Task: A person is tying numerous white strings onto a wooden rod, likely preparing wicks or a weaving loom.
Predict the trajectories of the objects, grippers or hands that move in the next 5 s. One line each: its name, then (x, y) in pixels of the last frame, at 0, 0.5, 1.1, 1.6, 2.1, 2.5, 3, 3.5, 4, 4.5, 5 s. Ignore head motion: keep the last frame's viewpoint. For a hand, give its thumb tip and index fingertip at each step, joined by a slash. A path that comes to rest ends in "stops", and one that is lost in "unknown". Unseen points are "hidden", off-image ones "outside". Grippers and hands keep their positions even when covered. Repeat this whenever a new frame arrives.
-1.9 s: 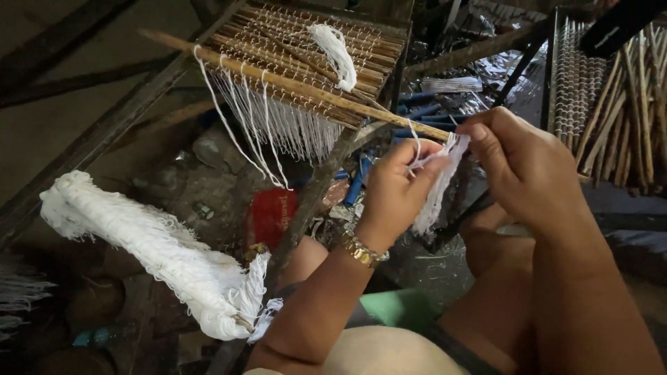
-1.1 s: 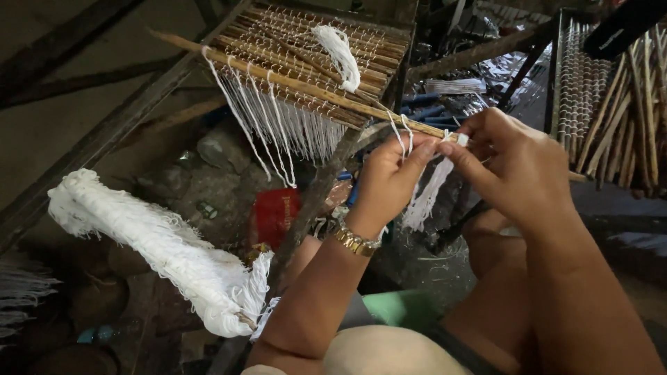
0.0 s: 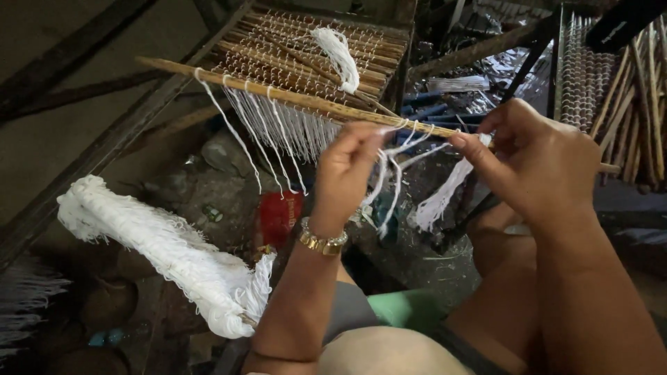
wooden rod with hanging strings: (373, 118) (374, 122) (375, 115) (367, 96) (392, 78) (354, 109) (312, 110) (290, 102) (279, 99) (285, 108) (255, 92)
thin bundle of white strings: (448, 187) (442, 189) (437, 192) (468, 166) (500, 167) (460, 193) (465, 178) (437, 201) (442, 179) (437, 187) (448, 164)
left hand: (377, 140)/(387, 140) (390, 142)/(381, 137) (348, 127)/(354, 142) (315, 118)/(333, 130) (420, 171)/(429, 168) (390, 126)/(391, 107) (358, 131)/(367, 96) (408, 139)/(415, 145) (440, 170)/(436, 155) (416, 147)/(425, 129) (447, 172)/(447, 161)
right hand: (454, 140)/(485, 134) (470, 142)/(478, 135) (454, 136)/(471, 136) (491, 117)/(506, 127) (537, 105)/(546, 108) (495, 132)/(511, 134) (513, 127)/(492, 133) (467, 151)/(470, 146) (485, 148)/(464, 143) (452, 152)/(459, 132) (478, 140)/(458, 138)

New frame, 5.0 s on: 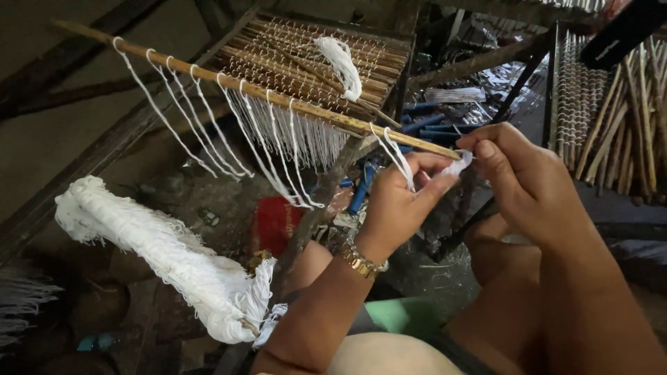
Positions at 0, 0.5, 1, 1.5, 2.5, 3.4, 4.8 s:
wooden rod with hanging strings: (266, 95) (281, 95) (285, 98) (286, 98) (296, 102) (317, 114) (272, 95)
thin bundle of white strings: (453, 170) (451, 191) (445, 197) (442, 194) (434, 186) (457, 194) (445, 202)
left hand: (452, 178)/(451, 167) (394, 156)/(399, 142) (386, 149)/(375, 145) (364, 135)/(370, 133) (310, 131)/(319, 117) (419, 153)/(432, 130) (450, 176)/(451, 169)
right hand: (483, 148)/(463, 145) (495, 153)/(470, 141) (495, 152)/(473, 146) (485, 153)/(479, 146) (465, 145)/(473, 139) (486, 150)/(485, 149) (472, 155)/(463, 148)

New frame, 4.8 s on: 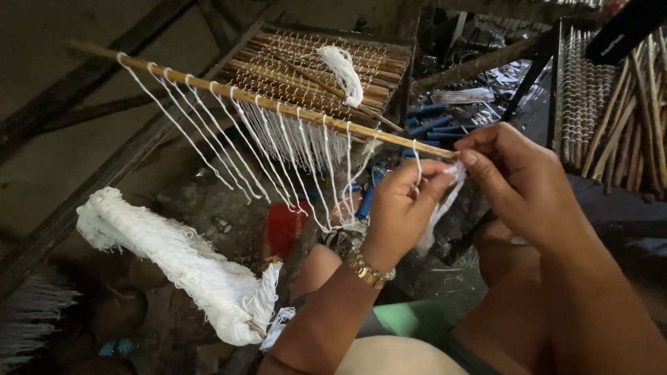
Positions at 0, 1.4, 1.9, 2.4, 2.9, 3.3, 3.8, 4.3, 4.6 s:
wooden rod with hanging strings: (271, 105) (274, 104) (274, 139) (245, 194) (293, 164) (231, 138) (215, 130) (210, 139) (214, 133)
thin bundle of white strings: (443, 203) (447, 200) (427, 203) (626, 147) (628, 154) stops
left hand: (446, 178)/(447, 170) (453, 184)/(455, 175) (383, 159)/(391, 158) (313, 194)/(327, 194) (404, 187)/(419, 188) (439, 198)/(431, 157) (414, 183)/(425, 180) (413, 187)/(417, 178) (397, 188)/(407, 200)
right hand: (467, 157)/(458, 149) (470, 161)/(462, 152) (466, 183)/(451, 174) outside (523, 164)/(509, 153) (451, 177)/(445, 169) (455, 178)/(448, 169) (447, 182)/(451, 178) (457, 180)/(433, 161)

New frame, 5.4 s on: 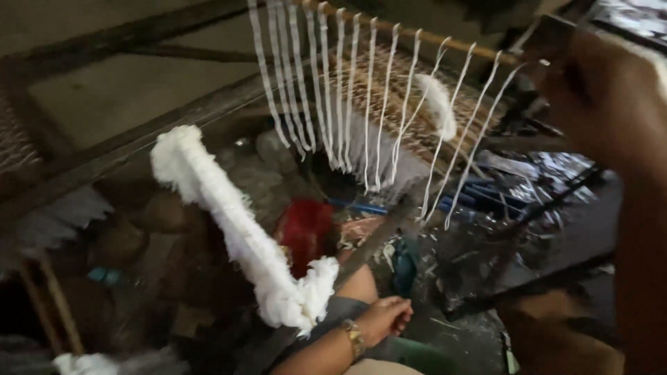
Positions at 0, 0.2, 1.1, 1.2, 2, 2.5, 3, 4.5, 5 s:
wooden rod with hanging strings: (401, 30) (401, 27) (368, 112) (367, 114) stops
thin bundle of white strings: outside outside outside outside outside outside (628, 263) hidden hidden
thick bundle of white strings: (439, 104) (439, 104) (439, 104) (439, 104) (439, 104) (439, 104) (439, 104) (392, 215) (394, 222)
left hand: (410, 300)/(409, 311) (412, 300)/(411, 309) (414, 304)/(414, 311) (412, 302)/(412, 310) (381, 300)/(382, 308) (382, 304)/(385, 312) (507, 279)/(513, 249) (394, 195)/(394, 185) (407, 201)/(405, 189)
right hand: (544, 74)/(530, 56) (501, 56)/(515, 49) (430, 174)/(419, 155) (427, 168)/(416, 158) outside outside (614, 276)/(616, 252) unknown

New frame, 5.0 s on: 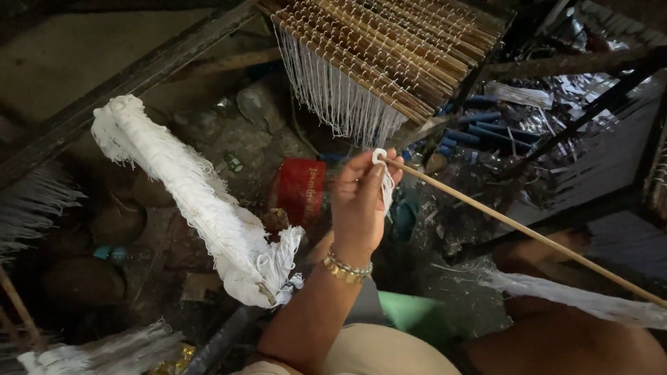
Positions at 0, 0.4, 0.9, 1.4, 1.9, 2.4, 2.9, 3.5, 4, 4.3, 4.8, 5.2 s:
thick bundle of white strings: (386, 181) (387, 181) (491, 222) (491, 234) (478, 241) (489, 227) (484, 238) (489, 228) (488, 236) (485, 226) (491, 228) (479, 221)
thin pointed wooden rod: hidden (483, 199) (533, 203) (499, 197) (492, 188) (480, 173) (510, 199) (504, 193) (506, 191) (512, 194) (513, 188) (501, 183)
left hand: (381, 167)/(379, 153) (396, 148)/(426, 148) (471, 169)/(486, 164) (518, 227)/(522, 219) (519, 222)/(524, 219) (490, 212)/(500, 212) (497, 204)/(504, 205) (514, 214)/(519, 211) (510, 216)/(515, 207) (484, 195)/(496, 199) (458, 182)/(460, 155) (500, 198)/(500, 188)

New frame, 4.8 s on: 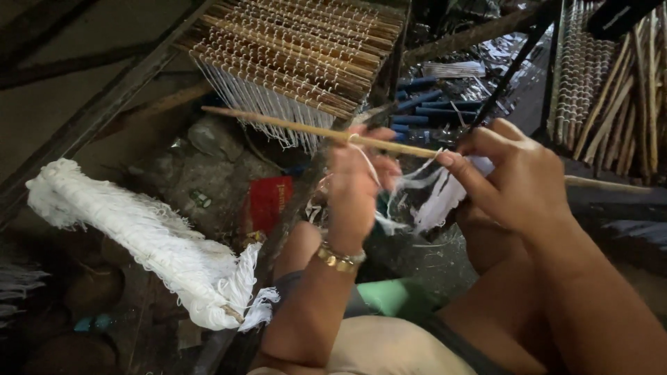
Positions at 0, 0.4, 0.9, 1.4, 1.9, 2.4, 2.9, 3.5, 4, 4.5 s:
thick bundle of white strings: (443, 196) (431, 192) (435, 191) (435, 196) (433, 193) (452, 187) (446, 203) (474, 183) (504, 168) (531, 154)
thin pointed wooden rod: (425, 153) (412, 151) (406, 144) (408, 146) (420, 145) (450, 145) (432, 144) (431, 133) (445, 80) (458, 30)
left hand: (378, 160)/(374, 135) (416, 165)/(415, 156) (425, 171)/(428, 166) (432, 177)/(426, 164) (404, 162)/(416, 155) (370, 143)/(376, 139) (369, 139)/(380, 146) (302, 125)/(314, 112) (338, 171)/(355, 189) (470, 95)/(489, 81)
right hand: (445, 157)/(457, 155) (454, 151)/(449, 154) (458, 145)/(446, 149) (447, 153)/(445, 148) (448, 154)/(449, 144) (464, 151)/(464, 142) (460, 153)/(456, 149) (492, 149)/(493, 145) unknown

